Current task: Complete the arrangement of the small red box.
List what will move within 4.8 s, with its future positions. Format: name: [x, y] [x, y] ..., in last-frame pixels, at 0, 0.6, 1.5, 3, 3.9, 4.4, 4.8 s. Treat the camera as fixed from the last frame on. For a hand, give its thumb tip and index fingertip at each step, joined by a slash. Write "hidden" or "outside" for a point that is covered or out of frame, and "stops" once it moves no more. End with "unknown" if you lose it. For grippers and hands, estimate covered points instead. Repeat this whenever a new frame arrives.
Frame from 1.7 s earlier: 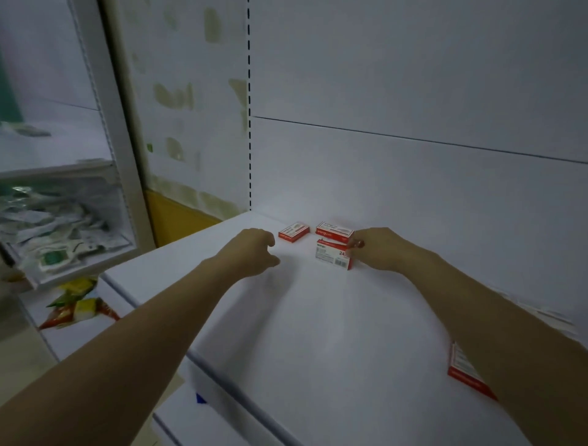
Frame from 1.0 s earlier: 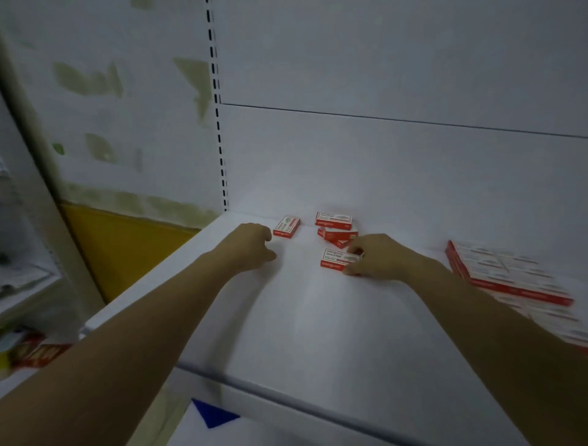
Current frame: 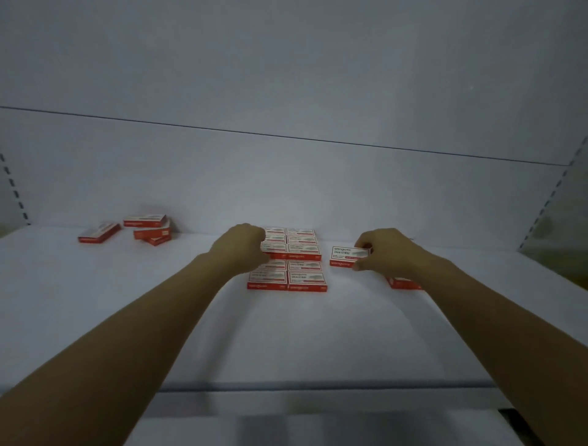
small red and white staple box: [347, 257] [316, 233] [302, 234] [287, 217] [286, 228] [270, 261] [269, 261]
left hand: [269, 253]/[262, 241] [309, 244]/[307, 219] [296, 216]/[288, 233] [282, 230]/[272, 207] [278, 234]/[273, 211] [263, 269]/[257, 253] [263, 266]/[257, 257]
right hand: [350, 265]/[354, 250] [322, 238]/[321, 212] [319, 220]/[318, 233] [296, 225]/[300, 203] [295, 237]/[297, 214] [281, 269]/[280, 253] [282, 265]/[281, 253]

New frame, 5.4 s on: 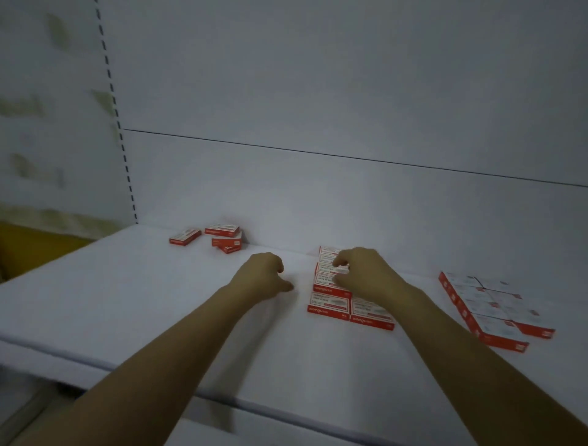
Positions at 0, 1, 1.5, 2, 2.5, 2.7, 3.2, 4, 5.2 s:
small red and white staple box: [222, 230] [215, 226] [223, 229] [273, 228] [372, 254] [382, 252] [362, 234] [346, 249] [343, 258]
left hand: [294, 282]/[281, 266] [163, 242]/[155, 237] [173, 237]/[170, 233] [225, 229]/[225, 220] [340, 261]/[340, 234] [370, 261]/[371, 237] [350, 244]/[348, 223] [338, 267]/[342, 261] [338, 265]/[329, 245]
right hand: [333, 273]/[332, 257] [220, 224]/[224, 213] [225, 232]/[229, 222] [276, 230]/[280, 221] [374, 257]/[377, 244] [385, 255]/[385, 234] [375, 241]/[373, 217] [351, 231]/[353, 230] [347, 274]/[349, 253]

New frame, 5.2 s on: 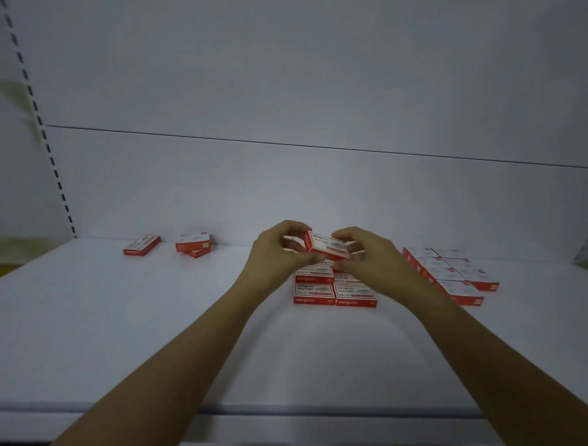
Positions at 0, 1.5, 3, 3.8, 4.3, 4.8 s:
small red and white staple box: [326, 245] [333, 250] [352, 275] stops
small white box with orange-red sides: [193, 242] [193, 242] [193, 242] [190, 242] [217, 231] [344, 236]
left hand: [323, 251]/[311, 233] [323, 261]/[318, 239] [275, 263]/[262, 249] [127, 260]/[111, 251] [161, 253]/[149, 243] [299, 238]/[288, 222]
right hand: [331, 259]/[329, 239] [339, 259]/[335, 234] [309, 256]/[308, 238] [189, 250]/[192, 225] [217, 236]/[215, 215] [343, 242]/[341, 222]

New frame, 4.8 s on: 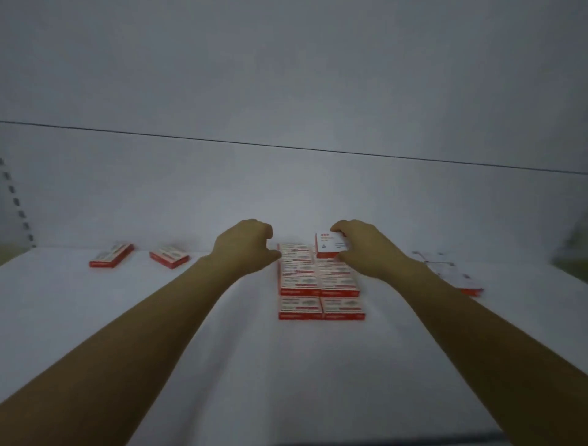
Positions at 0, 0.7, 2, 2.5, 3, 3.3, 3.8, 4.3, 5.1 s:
small white box with orange-red sides: [331, 245] [587, 307] [488, 239] [481, 267] [495, 264] [498, 264] [517, 273] [506, 261] [478, 299]
left hand: [283, 248]/[271, 230] [507, 287]/[491, 265] [464, 246]/[448, 227] [462, 250]/[441, 273] [483, 290]/[472, 259] [478, 285]/[466, 254] [519, 284]/[512, 254] [481, 268]/[482, 241] [443, 304]/[424, 283]
right hand: [330, 252]/[328, 229] [577, 317]/[581, 283] [484, 236]/[473, 221] [478, 249]/[462, 268] [485, 269]/[475, 237] [491, 270]/[483, 236] [494, 282]/[496, 258] [503, 271]/[504, 239] [486, 307]/[476, 288]

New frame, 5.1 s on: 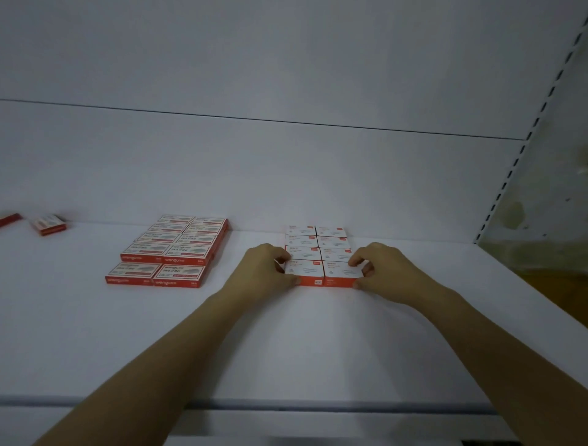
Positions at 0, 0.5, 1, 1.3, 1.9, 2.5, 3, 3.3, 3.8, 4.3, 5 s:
small red and white staple box: [49, 224] [49, 224] [49, 224] [49, 224] [39, 224] [69, 225] [139, 202] [149, 201] [138, 220] [120, 207] [125, 211]
left hand: [299, 277]/[291, 256] [191, 252]/[181, 234] outside outside outside [4, 234]/[6, 214] [112, 206]/[115, 188] [128, 203]/[130, 189] [110, 192]/[129, 230] [103, 228]/[123, 224] [109, 219]/[108, 193]
right hand: [350, 282]/[347, 262] [271, 255]/[270, 231] [88, 264]/[89, 240] [8, 255]/[17, 233] [9, 231]/[35, 213] [56, 224]/[68, 209] [131, 206]/[128, 182] [143, 208]/[149, 186] [136, 197]/[133, 220] [95, 199]/[104, 183] [121, 222]/[130, 199]

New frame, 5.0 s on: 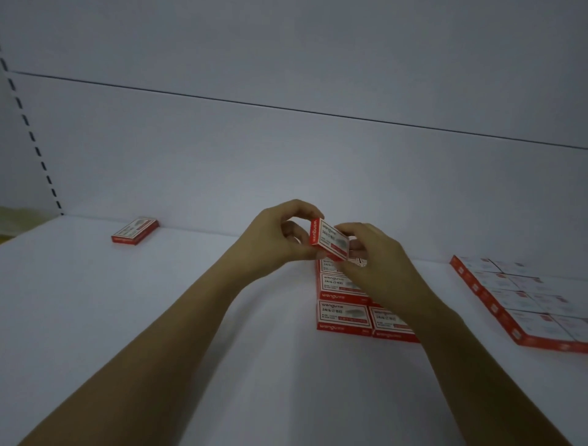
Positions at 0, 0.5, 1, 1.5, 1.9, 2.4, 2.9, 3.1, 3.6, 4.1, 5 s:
small red and white staple box: [329, 239] [336, 226] [333, 215] [336, 227] [338, 226] [349, 288] [348, 306] [347, 307] [350, 312] hidden hidden
small red and white staple box: [135, 230] [135, 230] [135, 230] [135, 230] [135, 230] [135, 230] [135, 230] [135, 230] [135, 230] [135, 230] [171, 244]
left hand: [327, 251]/[325, 219] [317, 234]/[316, 211] [312, 226]/[309, 198] [321, 241]/[315, 211] [322, 241]/[315, 213] [334, 306]/[328, 274] [338, 319]/[323, 298] [337, 316]/[325, 305] [245, 294]/[229, 272] [22, 272]/[5, 257] [93, 250]/[86, 223]
right hand: [329, 253]/[329, 224] [342, 234]/[347, 209] [341, 230]/[349, 193] [345, 237]/[351, 203] [346, 238]/[353, 206] [362, 307]/[363, 269] [357, 325]/[360, 289] [359, 318]/[358, 293] [299, 282]/[309, 247] [163, 249]/[152, 228] [183, 253]/[174, 229]

